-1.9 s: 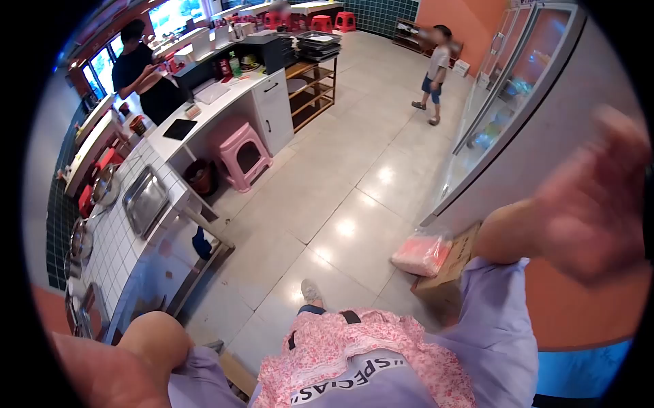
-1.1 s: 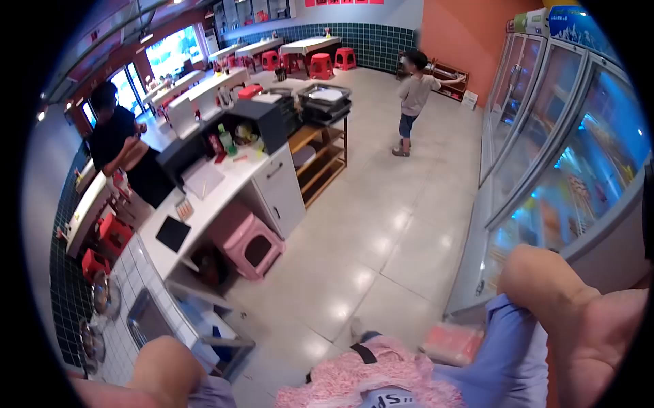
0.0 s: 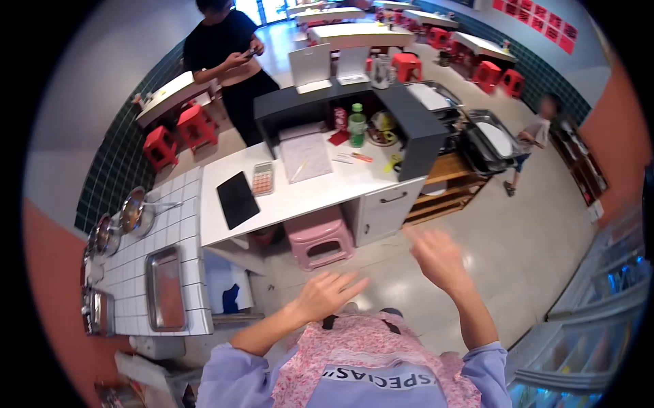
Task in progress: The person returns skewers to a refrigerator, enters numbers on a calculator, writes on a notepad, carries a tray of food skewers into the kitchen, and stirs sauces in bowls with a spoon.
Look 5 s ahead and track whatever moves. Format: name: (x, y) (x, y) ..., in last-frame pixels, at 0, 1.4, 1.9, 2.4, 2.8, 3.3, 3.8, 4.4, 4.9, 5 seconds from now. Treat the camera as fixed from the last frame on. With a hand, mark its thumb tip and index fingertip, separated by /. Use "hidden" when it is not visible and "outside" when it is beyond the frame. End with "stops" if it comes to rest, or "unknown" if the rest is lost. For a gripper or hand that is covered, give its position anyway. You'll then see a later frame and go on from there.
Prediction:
left hand: (345, 294)/(361, 284) (298, 263)/(296, 255) (237, 302)/(234, 296) (235, 300)/(232, 295) (231, 259)/(229, 253) (238, 249)/(236, 242) (238, 261)/(236, 254) (225, 314)/(222, 308) (237, 321)/(233, 315) (236, 321)/(232, 314)
right hand: (417, 261)/(414, 243) (351, 176)/(349, 161) (320, 186)/(316, 172) (251, 194)/(259, 169) (251, 189)/(267, 164) (259, 187)/(272, 161) (279, 173)/(283, 152) (296, 169)/(296, 164) (294, 174)/(292, 162) (295, 176)/(294, 162)

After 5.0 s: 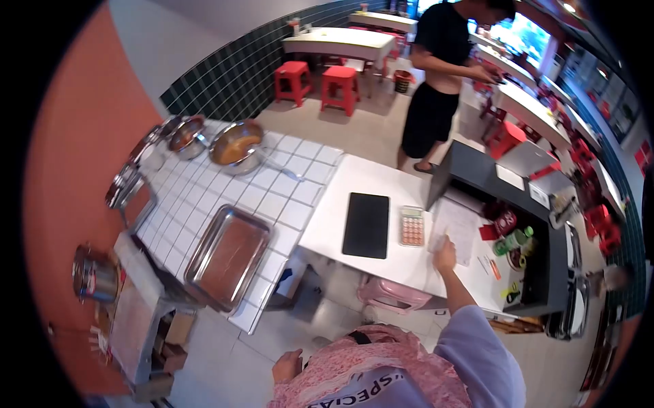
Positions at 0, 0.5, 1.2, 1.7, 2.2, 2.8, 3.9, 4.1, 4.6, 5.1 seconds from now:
long steel ladle: (275, 164) (275, 164) (275, 164) (270, 159) (267, 154) (240, 145) (241, 136) (237, 137) (245, 153) (250, 138)
left hand: (301, 359)/(300, 351) (259, 373)/(262, 380) (226, 395)/(232, 393) (230, 385)/(236, 382) (217, 350)/(224, 349) (214, 343)/(220, 342) (197, 341)/(202, 340) (207, 355)/(212, 354) (209, 351)/(216, 349) (215, 351)/(220, 349)
right hand: (440, 251)/(447, 236) (426, 266)/(436, 248) (295, 254)/(291, 242) (283, 182)/(288, 165) (282, 163)/(283, 162) (245, 139)/(245, 139) (242, 127)/(245, 128) (238, 138)/(240, 139) (249, 142)/(248, 142) (249, 134)/(251, 133)

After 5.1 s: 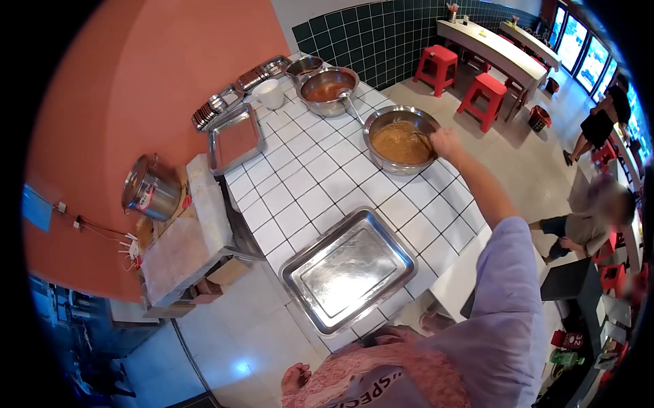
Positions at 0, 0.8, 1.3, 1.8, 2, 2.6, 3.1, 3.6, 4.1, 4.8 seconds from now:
long steel ladle: (424, 140) (397, 148) (406, 144) (423, 152) (421, 137) (425, 152) (388, 141) (398, 151) stops
long steel ladle: (354, 108) (354, 108) (354, 108) (354, 108) (354, 108) (354, 108) (354, 108) (351, 108) (362, 109) (334, 80)
left hand: (293, 368)/(298, 365) (296, 370)/(302, 366) (296, 368)/(301, 365) (297, 373)/(303, 369) (292, 374)/(297, 371) (246, 348)/(251, 348) (203, 336)/(207, 335) (183, 292)/(188, 293) (183, 221)/(188, 225) (202, 153)/(204, 154)
right hand: (434, 142)/(435, 141) (416, 153)/(413, 151) (423, 143)/(422, 140) (434, 146)/(436, 146) (435, 142)/(436, 141) (434, 161)/(430, 156) (379, 159)/(372, 144) (343, 140)/(350, 125) (355, 126)/(361, 120) (324, 91)/(327, 86)

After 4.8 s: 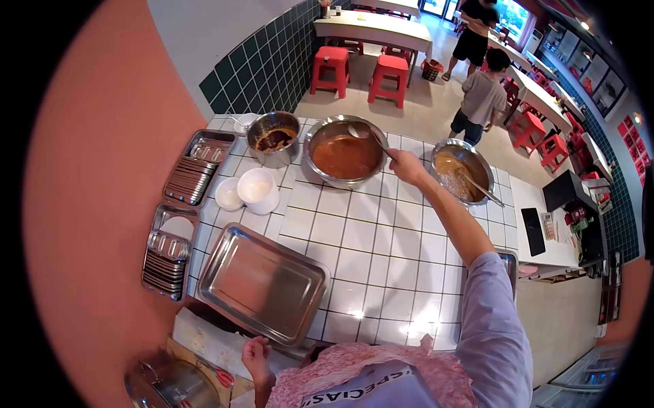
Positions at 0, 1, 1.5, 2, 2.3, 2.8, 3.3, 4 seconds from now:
long steel ladle: (375, 140) (351, 136) (364, 152) (354, 158) (346, 154) (357, 167) (365, 163) (355, 168)
left hand: (256, 341)/(260, 339) (246, 328)/(250, 327) (250, 331)/(255, 330) (249, 338)/(254, 337) (249, 332)/(253, 331) (254, 334)/(259, 332) (255, 339)/(259, 338) (257, 338)/(262, 337)
right hand: (393, 162)/(385, 153) (375, 149)/(373, 149) (375, 151)/(377, 152) (368, 159)/(369, 161) (365, 159)/(366, 162) (370, 166)/(368, 169) (377, 165)/(378, 166) (366, 161)/(363, 164)

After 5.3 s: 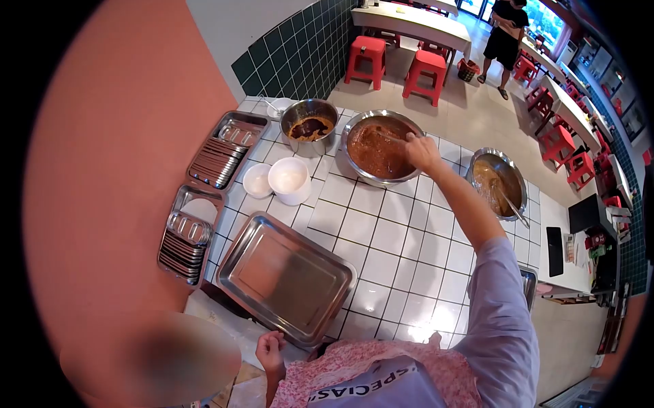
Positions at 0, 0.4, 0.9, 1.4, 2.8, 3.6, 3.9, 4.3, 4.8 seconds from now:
long steel ladle: (392, 139) (409, 163) (407, 143) (402, 137) (398, 147) (403, 150) (404, 146) (407, 142) (410, 141)
right hand: (411, 148)/(410, 149) (421, 161)/(421, 162) (424, 152)/(425, 153) (416, 153)/(417, 154) (420, 154)/(417, 155) (424, 154)/(420, 154) (431, 146)/(422, 146) (430, 134)/(429, 133) (431, 135)/(430, 127)

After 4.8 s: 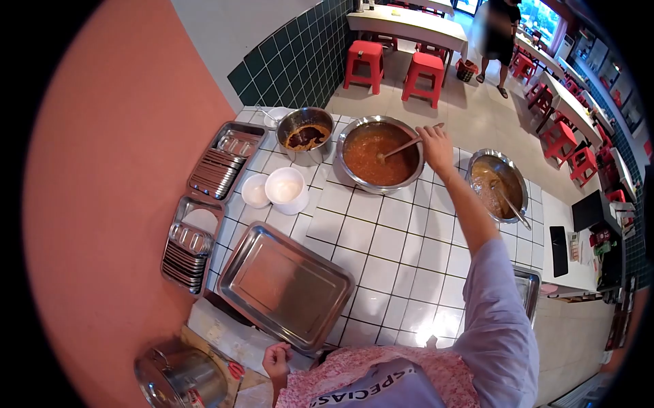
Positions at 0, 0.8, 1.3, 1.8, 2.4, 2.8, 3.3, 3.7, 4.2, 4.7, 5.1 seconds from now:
long steel ladle: (406, 146) (421, 146) (421, 146) (421, 146) (421, 146) hidden hidden hidden hidden hidden hidden
steel bowl of red sauce: (380, 154) (387, 156) (401, 157) (402, 156) (397, 167) (397, 167) hidden hidden hidden hidden hidden
left hand: (277, 346)/(282, 345) (272, 355)/(277, 353) (279, 347)/(283, 345) (281, 349)/(286, 347) outside outside outside outside unknown
right hand: (426, 140)/(424, 131) (411, 173)/(410, 175) (430, 172)/(430, 172) (433, 169)/(432, 167) (427, 209)/(419, 209) (380, 270)/(370, 272) outside outside outside outside outside

